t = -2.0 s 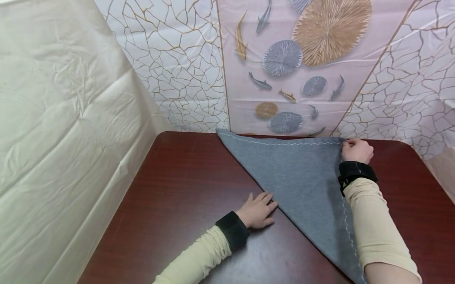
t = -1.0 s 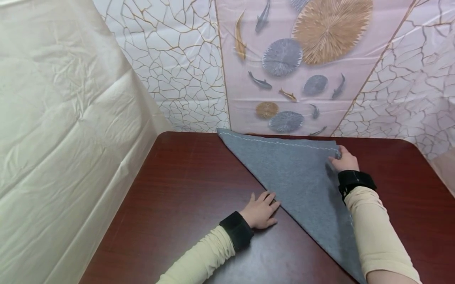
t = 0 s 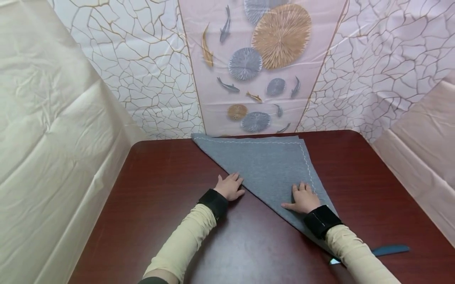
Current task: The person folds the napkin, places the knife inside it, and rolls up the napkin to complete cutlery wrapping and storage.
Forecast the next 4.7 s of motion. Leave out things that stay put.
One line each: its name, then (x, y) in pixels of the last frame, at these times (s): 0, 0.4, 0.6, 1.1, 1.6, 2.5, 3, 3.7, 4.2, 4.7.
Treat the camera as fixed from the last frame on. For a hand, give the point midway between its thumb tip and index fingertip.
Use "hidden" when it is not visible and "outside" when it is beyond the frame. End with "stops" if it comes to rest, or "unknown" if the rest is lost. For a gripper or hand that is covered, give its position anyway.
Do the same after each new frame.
gray cloth napkin with white stitching: (276, 172) (269, 173) (266, 174) (257, 178) (250, 183) (247, 188) (248, 195) (248, 201) stops
shiny blue knife: (375, 253) (375, 253) (375, 253) (375, 253) (375, 253) (375, 253) (375, 253) (375, 253) (375, 253) (365, 253)
right hand: (292, 195) (289, 195) (288, 195) (285, 194) (282, 194) (296, 211) (298, 220) (300, 225) (323, 230) (367, 248)

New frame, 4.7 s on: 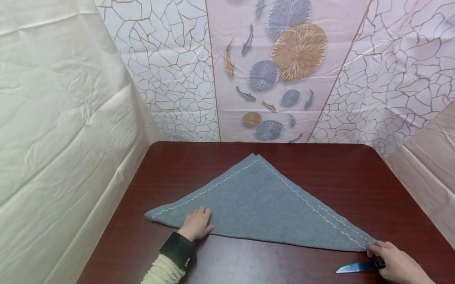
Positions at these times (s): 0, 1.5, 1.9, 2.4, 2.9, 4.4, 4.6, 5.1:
shiny blue knife: (375, 266) (365, 251) (354, 245) (342, 236) (323, 229) (277, 215) (272, 215) (263, 216)
right hand: (377, 262) (368, 256) (354, 247) (348, 238) (327, 228) (281, 214) (276, 214) (267, 214)

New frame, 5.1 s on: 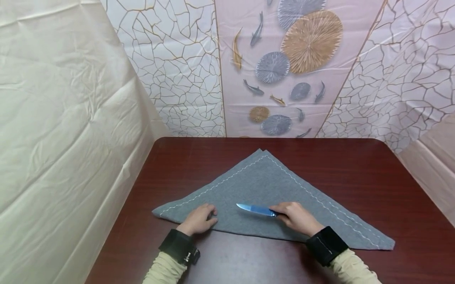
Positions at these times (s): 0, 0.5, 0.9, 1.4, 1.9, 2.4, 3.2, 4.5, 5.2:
shiny blue knife: (273, 213) (264, 216) (263, 222) (264, 224) (261, 226) (261, 229) (273, 227) stops
left hand: (221, 216) (220, 215) (219, 215) (218, 215) (219, 215) (220, 215) (195, 208) (190, 198) (218, 201)
right hand: (276, 212) (266, 214) (262, 217) (261, 218) (260, 219) (262, 217) (282, 210) (262, 205) (223, 206)

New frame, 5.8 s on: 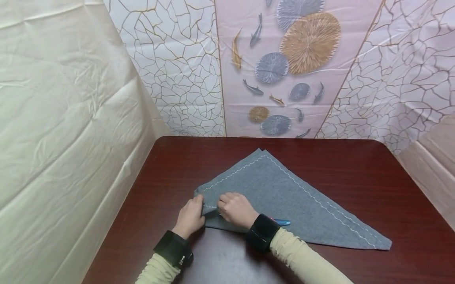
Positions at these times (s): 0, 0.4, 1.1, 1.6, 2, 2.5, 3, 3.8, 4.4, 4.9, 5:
left hand: (208, 209) (206, 215) (220, 218) (224, 220) (225, 219) (229, 219) (229, 219) (236, 220) (269, 229) (290, 236) (289, 236)
right hand: (226, 206) (239, 200) (275, 200) (289, 211) (295, 223) (293, 229) (294, 232) (294, 234) (294, 235) (306, 235) (317, 234)

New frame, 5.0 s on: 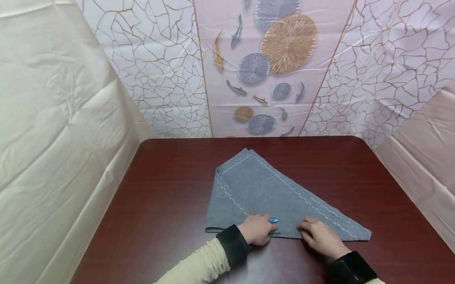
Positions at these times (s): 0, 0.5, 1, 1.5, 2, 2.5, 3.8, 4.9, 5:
gray cloth napkin with white stitching: (255, 197) (255, 197) (255, 197) (255, 196) (255, 196) (254, 195) (253, 196) (246, 196) (245, 196)
left hand: (276, 233) (276, 233) (276, 234) (277, 233) (304, 216) (297, 217) (248, 207) (212, 208) (211, 209)
right hand: (302, 229) (351, 226) (360, 233) (356, 223) (321, 222) (309, 221) (304, 222) (289, 225) (289, 225)

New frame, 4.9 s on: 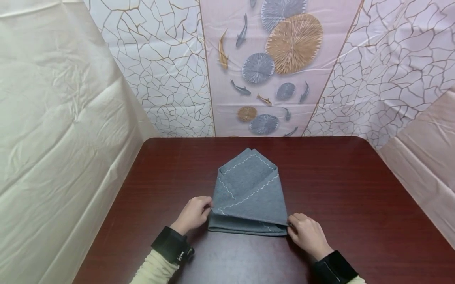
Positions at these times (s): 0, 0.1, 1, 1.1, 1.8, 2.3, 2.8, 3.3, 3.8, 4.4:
left hand: (216, 208) (214, 208) (209, 217) (210, 218) (210, 223) (223, 228) (224, 224) (225, 218) (223, 211) (223, 204)
right hand: (293, 225) (292, 225) (289, 228) (288, 229) (288, 236) (283, 235) (281, 231) (279, 227) (280, 212) (278, 206)

